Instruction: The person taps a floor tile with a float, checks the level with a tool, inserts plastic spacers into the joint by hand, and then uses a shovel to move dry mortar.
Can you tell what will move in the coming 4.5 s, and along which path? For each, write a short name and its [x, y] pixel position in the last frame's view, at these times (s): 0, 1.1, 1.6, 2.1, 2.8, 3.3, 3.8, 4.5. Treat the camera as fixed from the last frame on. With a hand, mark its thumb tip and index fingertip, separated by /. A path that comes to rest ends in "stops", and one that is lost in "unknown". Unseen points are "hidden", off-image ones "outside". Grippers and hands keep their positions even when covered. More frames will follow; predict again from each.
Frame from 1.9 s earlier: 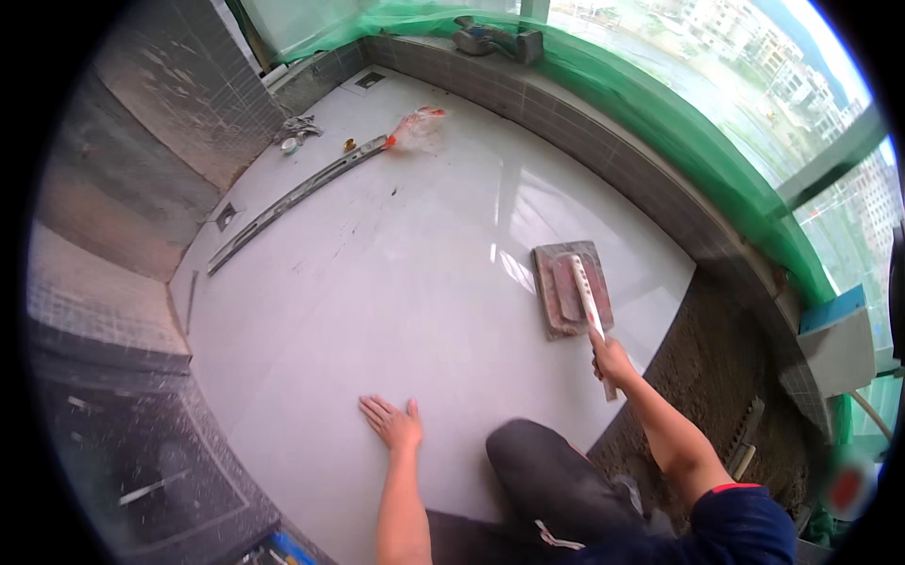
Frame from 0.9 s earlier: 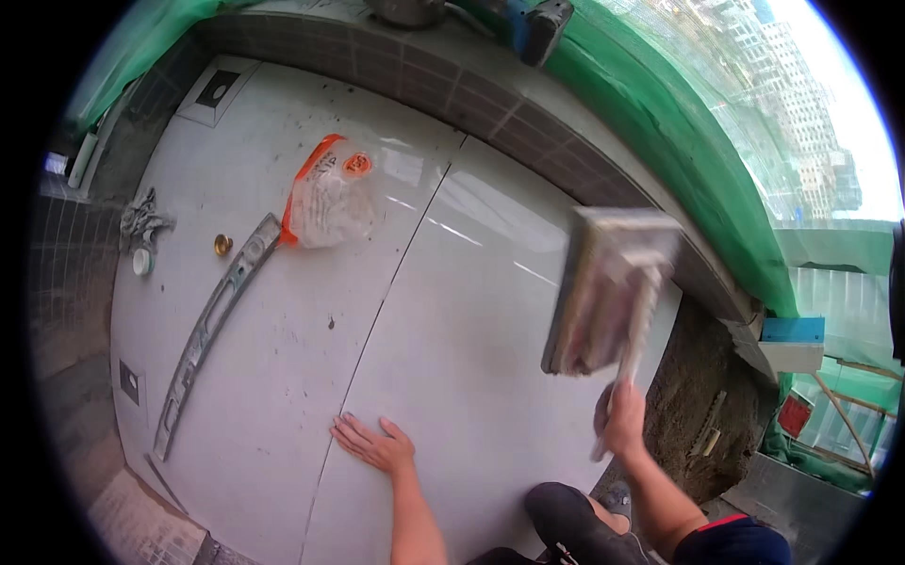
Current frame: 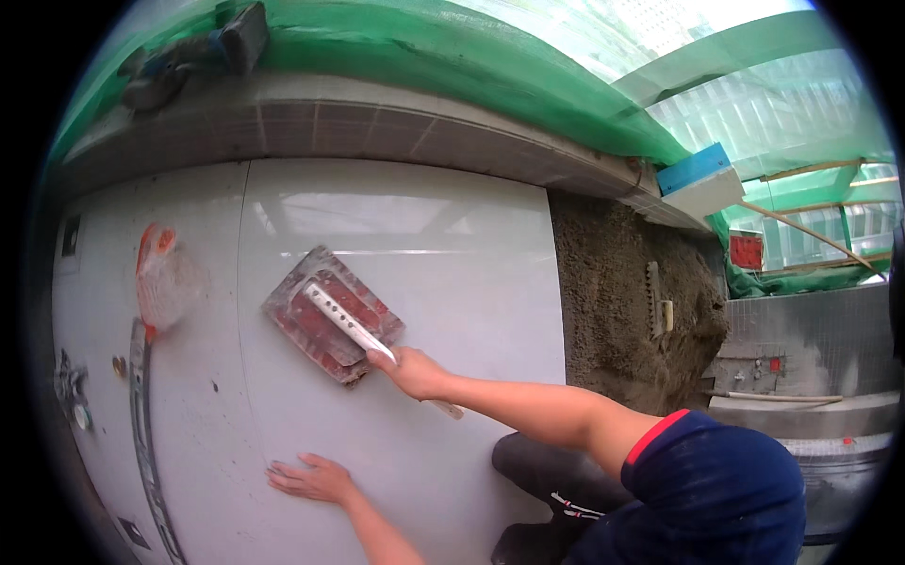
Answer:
red rubber tile float with white handle: [337, 318] [428, 548] outside outside outside outside outside outside
left hand: [299, 458]/[272, 466] outside outside outside outside outside outside outside
right hand: [370, 355]/[388, 373] [454, 537]/[463, 520] outside outside outside outside outside/[485, 561] outside

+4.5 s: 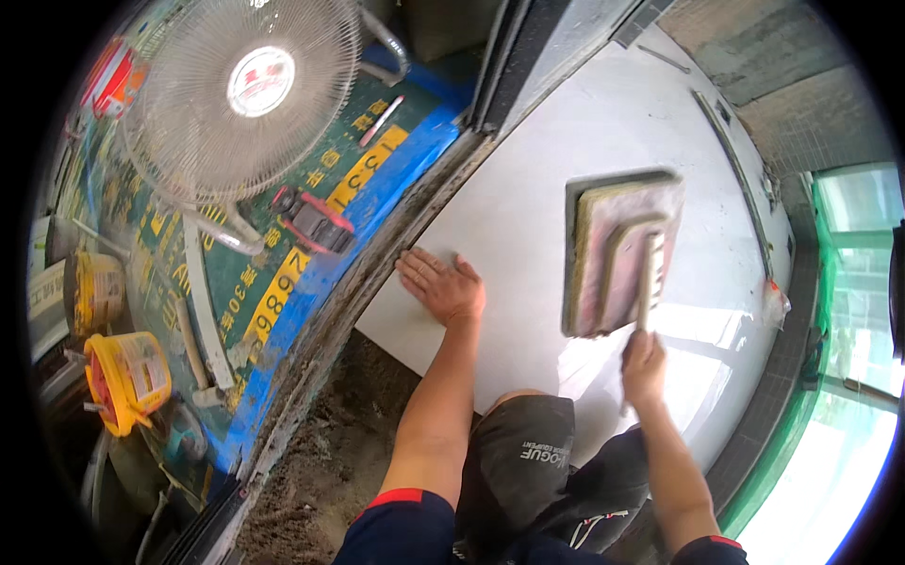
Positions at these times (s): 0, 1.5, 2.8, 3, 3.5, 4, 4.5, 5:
red rubber tile float with white handle: [622, 257] [715, 398] [727, 444] [704, 403] [729, 312] [736, 275] [750, 280] [682, 299]
left hand: [460, 254]/[415, 247] [612, 296]/[611, 258] [628, 263]/[628, 230] [637, 283]/[637, 249] [645, 288]/[643, 252] [642, 283]/[639, 247] [644, 283]/[642, 249] [577, 252]/[566, 218]
right hand: [632, 321]/[624, 342] [713, 430]/[691, 440] [712, 471]/[694, 471] [703, 418]/[687, 425] [739, 331]/[721, 351] [748, 313]/[730, 330] [748, 319]/[726, 336] [691, 320]/[677, 342]

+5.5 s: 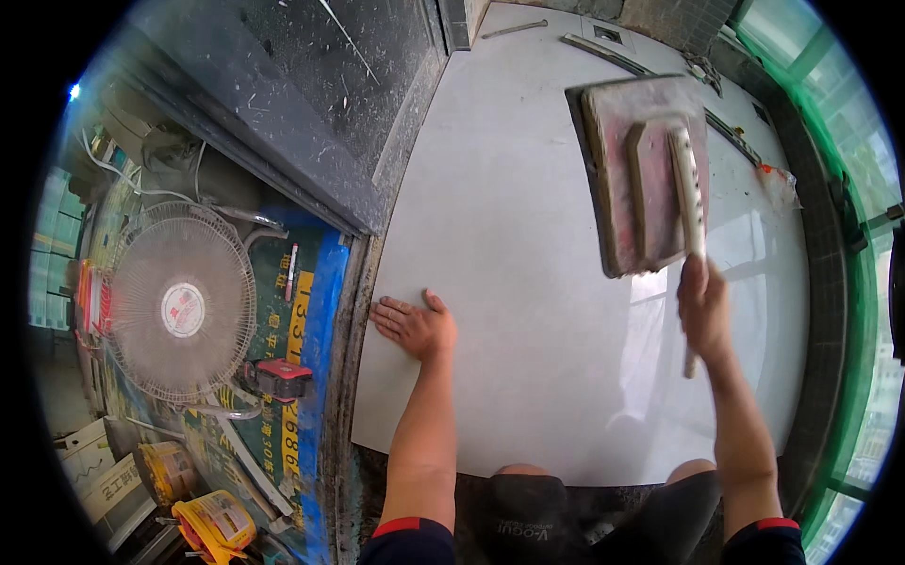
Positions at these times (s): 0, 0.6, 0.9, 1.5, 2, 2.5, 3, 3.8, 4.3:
red rubber tile float with white handle: [645, 179] [551, 241] [527, 170] [575, 243] [582, 334] [568, 350] [508, 379] [635, 351] hidden
left hand: [426, 293]/[380, 300] [445, 281]/[400, 282] [430, 292]/[386, 292] [442, 285]/[401, 284] [419, 377]/[377, 370] [408, 382]/[368, 384] [403, 383]/[366, 383] [396, 387]/[361, 387] [387, 374]/[353, 375]
right hand: [682, 259]/[678, 286] [581, 252]/[595, 274] [572, 229]/[586, 256] [595, 257]/[616, 282] [609, 356]/[623, 366] [604, 406]/[618, 408] [549, 405]/[570, 401] [654, 420]/[653, 423] [688, 445]/[696, 434]

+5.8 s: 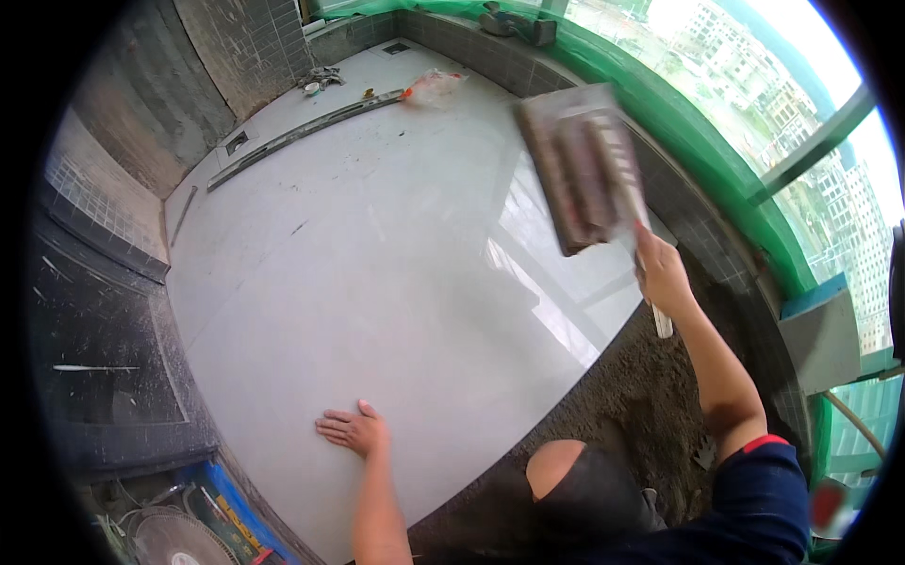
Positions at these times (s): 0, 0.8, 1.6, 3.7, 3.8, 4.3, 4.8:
red rubber tile float with white handle: [584, 171] [470, 167] [384, 231] [271, 369] [216, 373] [214, 388] [329, 403]
left hand: [361, 403]/[324, 414] [368, 340]/[329, 345] unknown
right hand: [633, 235]/[632, 271] [502, 168]/[519, 198] [412, 233]/[440, 253] [281, 362]/[313, 364] [238, 366]/[273, 369] [247, 381]/[277, 388] [351, 400]/[392, 395]

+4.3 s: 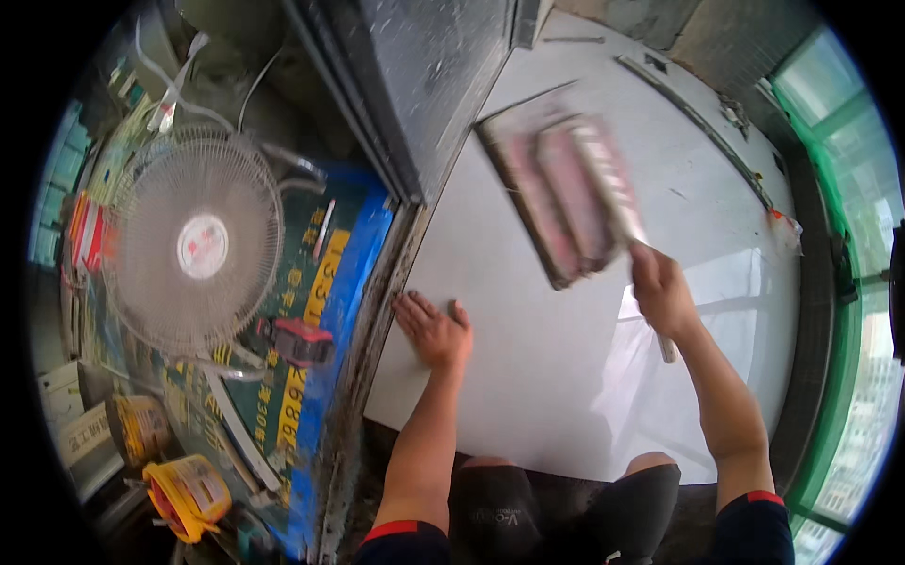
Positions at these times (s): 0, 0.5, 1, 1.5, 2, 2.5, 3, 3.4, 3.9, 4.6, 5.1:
red rubber tile float with white handle: [566, 191] [576, 313] [634, 345] [565, 345] [641, 371] [682, 410] [715, 416] [730, 449] [751, 439] [773, 459] [777, 418]
left hand: [455, 303]/[411, 293] [456, 318]/[412, 302] [427, 381]/[383, 371] [426, 379]/[386, 368] [426, 376]/[387, 364] [418, 377]/[381, 365] [407, 369]/[374, 360] [389, 356]/[358, 344] [469, 330]/[441, 306] [637, 341]/[625, 313] [644, 347]/[639, 316]
right hand: [632, 249]/[636, 285] [606, 339]/[616, 366] [664, 436]/[656, 444] [614, 427]/[619, 431] [660, 438]/[656, 444] [684, 451]/[681, 455] [719, 449]/[705, 462] [732, 473]/[712, 481] [752, 454]/[733, 463] [758, 485]/[740, 488] [770, 445]/[751, 453]

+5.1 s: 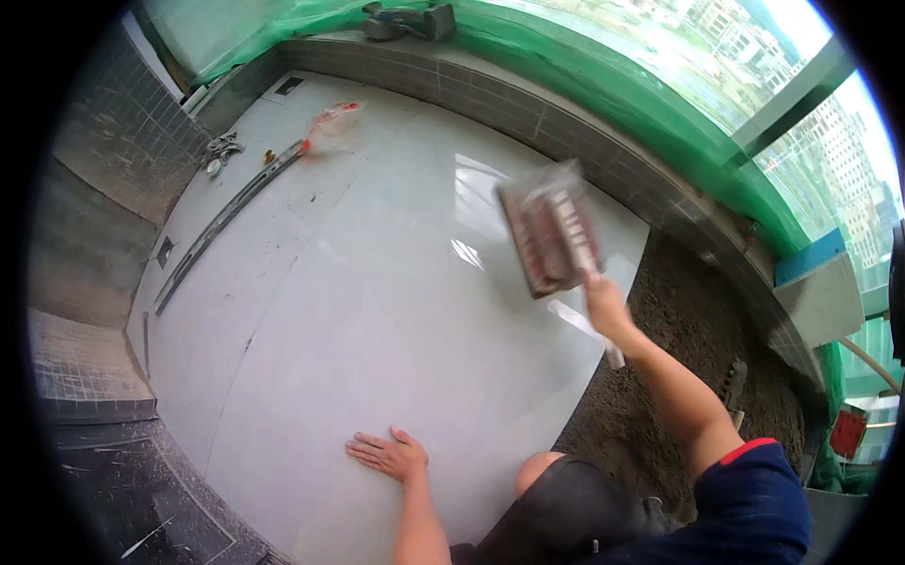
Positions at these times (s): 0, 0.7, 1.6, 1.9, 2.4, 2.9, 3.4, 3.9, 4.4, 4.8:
red rubber tile float with white handle: [553, 233] [456, 141] [387, 239] [345, 317] [414, 433] [407, 461] [404, 505] [439, 452] [382, 506] [383, 552]
left hand: [391, 431]/[354, 438] [387, 432]/[347, 437] [392, 424]/[352, 430] [392, 411]/[353, 413] outside outside outside outside outside outside
right hand: [585, 263]/[588, 286] [498, 147]/[510, 181] [452, 263]/[481, 285] [366, 317]/[400, 328] [443, 434]/[470, 425] [438, 455]/[476, 448] [429, 496]/[463, 486] [490, 455]/[523, 445] [430, 506]/[460, 495] [399, 546]/[423, 530]

